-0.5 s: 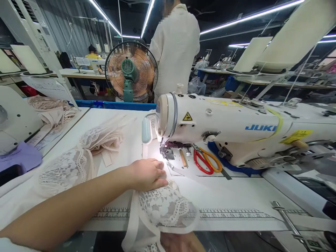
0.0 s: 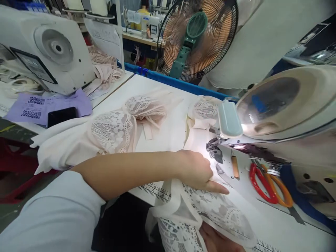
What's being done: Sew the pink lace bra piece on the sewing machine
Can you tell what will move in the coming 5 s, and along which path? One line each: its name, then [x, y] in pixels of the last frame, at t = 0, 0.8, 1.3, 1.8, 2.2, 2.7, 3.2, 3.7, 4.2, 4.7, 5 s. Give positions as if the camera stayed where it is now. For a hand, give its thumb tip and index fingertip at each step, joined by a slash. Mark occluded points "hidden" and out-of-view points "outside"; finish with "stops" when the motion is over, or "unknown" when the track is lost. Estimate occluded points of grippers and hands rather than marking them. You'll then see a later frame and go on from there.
pink lace bra piece: [192, 204] [191, 188] [194, 180] [192, 179] [193, 177] [172, 178] [174, 167] [177, 160] [175, 157] [173, 152] [171, 158]
left hand: [226, 195]/[199, 185] [220, 176]/[205, 166] [216, 169]/[210, 157] [216, 174]/[204, 156] [204, 172]/[201, 149] [193, 173]/[208, 176] [206, 193]/[219, 183] [208, 169]/[217, 168] [206, 151]/[211, 153] [200, 141]/[203, 142] [195, 156]/[194, 160]

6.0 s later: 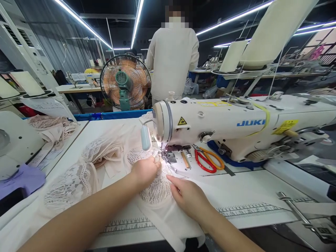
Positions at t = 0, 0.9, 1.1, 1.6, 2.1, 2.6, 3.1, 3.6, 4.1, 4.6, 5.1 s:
pink lace bra piece: [153, 188] [156, 187] [157, 187] [156, 183] [155, 176] [153, 166] [153, 162] [155, 161] [154, 158] [152, 153] [149, 148]
left hand: [153, 172]/[158, 166] [158, 168]/[158, 165] [157, 168]/[159, 163] [155, 162]/[156, 163] [151, 193]/[153, 159] [146, 170]/[148, 146] [145, 161]/[144, 143] [152, 156]/[152, 147] [172, 209]/[174, 192] [165, 185]/[170, 184] [159, 175]/[166, 173]
right hand: [174, 184]/[166, 176] [177, 178]/[167, 174] [177, 177]/[168, 174] [175, 177]/[168, 172] [181, 188]/[172, 182] [170, 176]/[166, 164] [169, 178]/[167, 165] [189, 195]/[177, 187] [195, 200]/[181, 197] [185, 186]/[177, 184] [185, 182]/[171, 172]

